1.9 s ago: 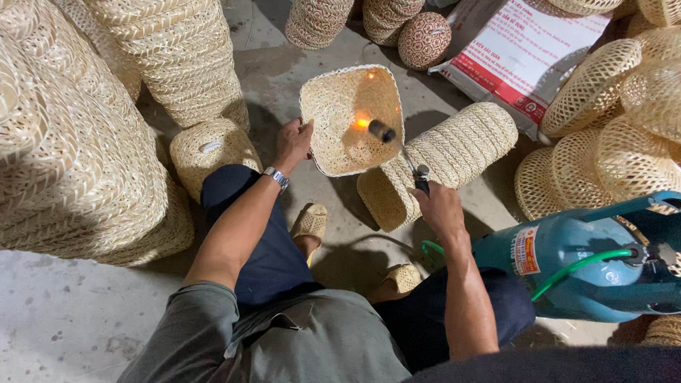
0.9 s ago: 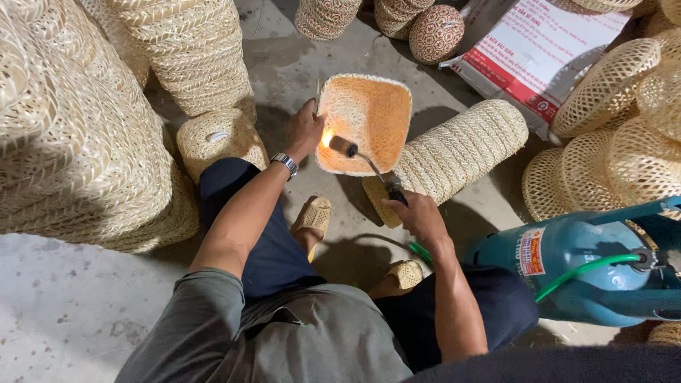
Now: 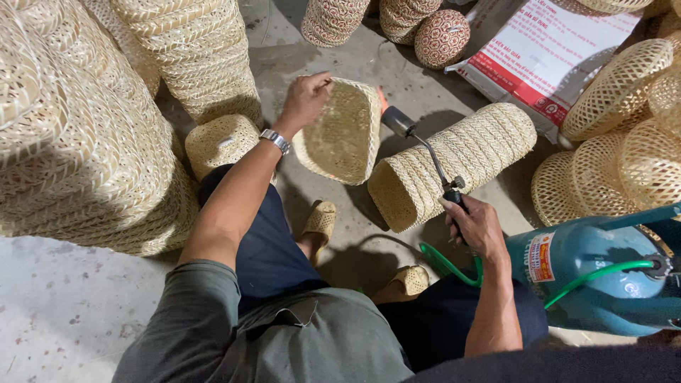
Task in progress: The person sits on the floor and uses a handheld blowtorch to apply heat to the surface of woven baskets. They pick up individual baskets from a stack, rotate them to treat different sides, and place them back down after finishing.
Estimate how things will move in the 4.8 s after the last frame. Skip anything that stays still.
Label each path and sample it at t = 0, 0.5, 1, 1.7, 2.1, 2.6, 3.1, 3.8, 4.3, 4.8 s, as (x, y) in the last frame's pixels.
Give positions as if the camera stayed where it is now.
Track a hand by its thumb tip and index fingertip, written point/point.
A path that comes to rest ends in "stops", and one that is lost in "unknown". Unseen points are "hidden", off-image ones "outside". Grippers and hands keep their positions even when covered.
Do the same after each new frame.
gas blowtorch: (436, 165) (430, 149) (434, 161) (435, 157) (422, 158) (429, 152) (467, 142) (468, 151) (435, 160) (428, 153)
square woven basket: (338, 130) (336, 94) (277, 62) (221, 141) (213, 149) (208, 139) (220, 135) stops
square woven basket: (395, 195) (395, 195) (395, 195) (395, 195) (395, 195) (395, 195) (395, 195) (384, 183) stops
left hand: (331, 87)/(333, 78) (320, 91)/(321, 81) (229, 79)/(233, 64) (179, 162)/(184, 159) (242, 156)/(233, 133) (194, 129)/(193, 135) (231, 123)/(207, 100) (400, 174)/(396, 175) (395, 176)/(395, 175) (385, 182)/(379, 184)
right hand: (444, 202)/(448, 220) (439, 180)/(444, 197) (445, 194)/(445, 209) (444, 200)/(444, 214) (432, 198)/(434, 213) (436, 196)/(436, 208) (463, 187)/(461, 197) (447, 184)/(457, 192) (410, 187)/(430, 192) (411, 182)/(431, 187)

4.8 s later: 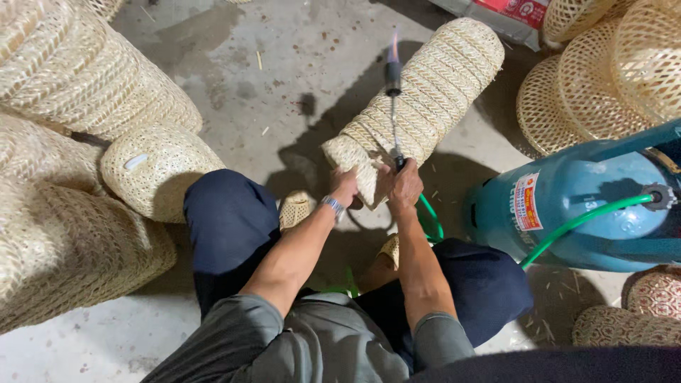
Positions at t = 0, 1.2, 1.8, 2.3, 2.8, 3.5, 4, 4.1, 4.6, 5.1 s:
gas blowtorch: (394, 126) (392, 137) (396, 130) (377, 148) (369, 145) (369, 119) (327, 126) (326, 124) (325, 163) (360, 129)
square woven basket: (354, 166) (251, 102) (243, 71) (225, 46) (234, 56) (241, 84) (251, 77) (252, 77) (228, 64) (238, 61)
left hand: (357, 166)/(352, 169) (188, 73)/(193, 98) (158, 68)/(187, 59) (155, 72)/(188, 60) (160, 74)/(182, 66) (188, 79)/(200, 107) (210, 79)/(221, 101) (216, 84)/(224, 94) (197, 82)/(209, 71) (185, 83)/(197, 72)
right hand: (381, 165)/(405, 164) (408, 179)/(425, 198) (415, 174)/(428, 192) (397, 186)/(414, 203) (392, 186)/(412, 201) (390, 159)/(412, 179) (357, 168)/(385, 174) (353, 171)/(378, 173) (351, 206)/(377, 204) (380, 178)/(402, 197)

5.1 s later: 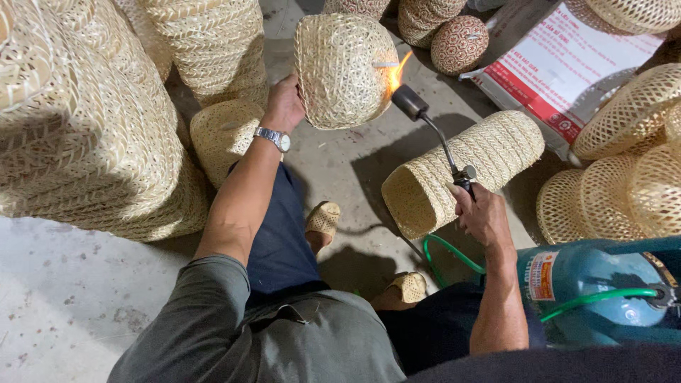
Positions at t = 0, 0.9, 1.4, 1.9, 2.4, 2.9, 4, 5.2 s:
gas blowtorch: (445, 147) (459, 157) (471, 145) (446, 116) (476, 119) (502, 129) (442, 149) (437, 178)
square woven basket: (345, 71) (352, 73) (366, 77) (379, 92) (387, 91) (401, 158) (387, 127) (374, 82)
left hand: (295, 71)/(308, 68) (323, 82)/(321, 82) (346, 122)/(354, 121) (357, 147)/(356, 148) (378, 154)/(374, 154) (405, 155)/(397, 121) (345, 129)/(343, 126) (332, 110)/(326, 97)
right hand: (450, 188)/(458, 210) (467, 195)/(477, 215) (475, 185)/(483, 203) (444, 151)/(456, 166) (440, 161)/(445, 176) (461, 169)/(469, 180) (434, 190)/(440, 199) (441, 216)/(449, 229)

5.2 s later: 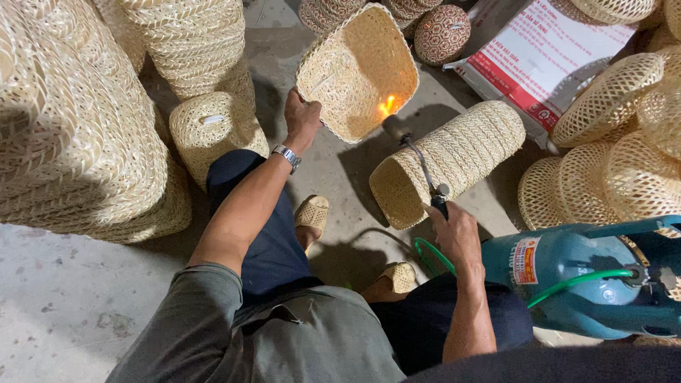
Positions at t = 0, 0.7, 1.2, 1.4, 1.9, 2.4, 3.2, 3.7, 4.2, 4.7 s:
gas blowtorch: (424, 168) (400, 145) (427, 141) (414, 136) (403, 132) (482, 142) (451, 154) (452, 156) (445, 158) (458, 152)
square woven basket: (358, 72) (357, 64) (348, 58) (358, 70) (360, 84) (316, 43) (206, 135) (202, 132) (196, 126) (196, 123)
left hand: (316, 102)/(310, 88) (312, 102)/(303, 79) (312, 99)/(299, 80) (318, 101)/(305, 81) (317, 108)/(293, 80) (272, 83)/(265, 59) (205, 190)/(177, 163) (239, 117)/(234, 109) (177, 114)/(166, 98) (195, 111)/(177, 92)
right hand: (429, 205)/(437, 218) (400, 181)/(410, 190) (421, 180)/(427, 196) (414, 171)/(425, 180) (405, 166)/(413, 179) (470, 189)/(463, 201) (445, 201)/(444, 215) (446, 204)/(445, 216) (441, 205)/(440, 219) (448, 195)/(444, 209)

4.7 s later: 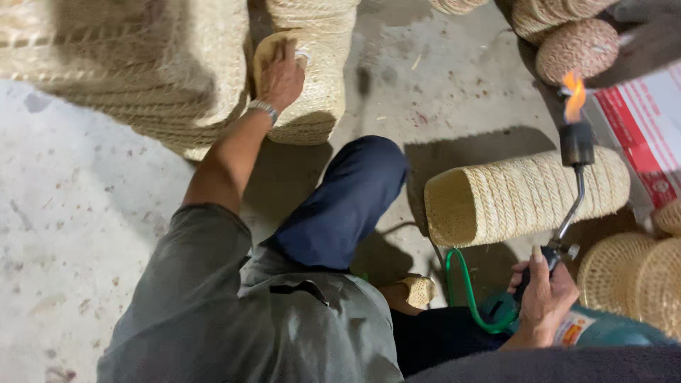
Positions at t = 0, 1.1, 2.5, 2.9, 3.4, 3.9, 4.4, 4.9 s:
gas blowtorch: (575, 207) (637, 229) (635, 246) (552, 230) (544, 215) (548, 211) (524, 209) (527, 199)
square woven basket: (452, 207) (448, 186) (422, 172) (454, 120) (437, 103) (447, 74) (458, 48) (462, 50)
left hand: (303, 61)/(293, 37) (479, 174)/(477, 179) (452, 169)/(436, 153) (470, 115)/(469, 104) (439, 50)/(417, 66) (398, 8)/(409, 23) (400, 8)/(426, 11) (411, 12)/(425, 14)
right hand: (539, 249)/(526, 262) (582, 254)/(573, 263) (580, 274)/(567, 285) (540, 272)/(526, 292) (535, 262)/(523, 282) (539, 259)/(524, 278) (515, 255)/(506, 276) (513, 243)/(505, 259)

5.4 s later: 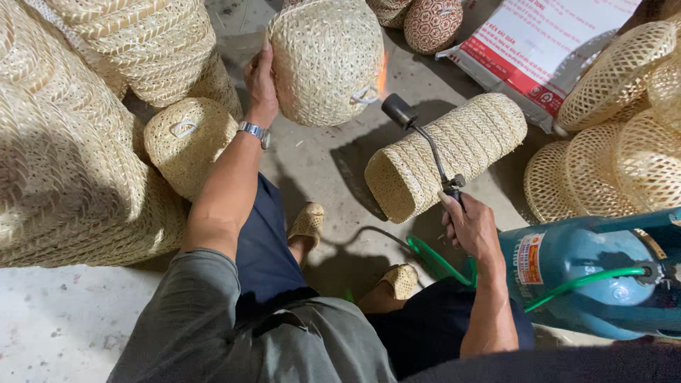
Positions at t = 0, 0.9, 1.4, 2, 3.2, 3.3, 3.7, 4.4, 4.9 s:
gas blowtorch: (436, 157) (427, 137) (399, 156) (428, 160) (446, 125) (436, 115) (432, 113) (449, 128) (411, 155)
square woven basket: (325, 62) (330, 97) (326, 83) (323, 75) (330, 86) (337, 90) (346, 93) (379, 172) (378, 133)
left hand: (266, 50)/(277, 47) (307, 73)/(297, 92) (282, 70)/(295, 66) (264, 65)/(277, 61) (332, 140)/(331, 143) (334, 147)/(333, 150) (349, 161)/(351, 157) (353, 135)/(345, 101) (330, 129)/(327, 126)
right hand: (445, 197)/(448, 219) (436, 178)/(443, 199) (416, 199)/(426, 218) (441, 200)/(443, 220) (452, 164)/(463, 189) (440, 152)/(450, 172) (416, 157)/(423, 177) (437, 181)/(458, 187) (417, 199)/(432, 199)

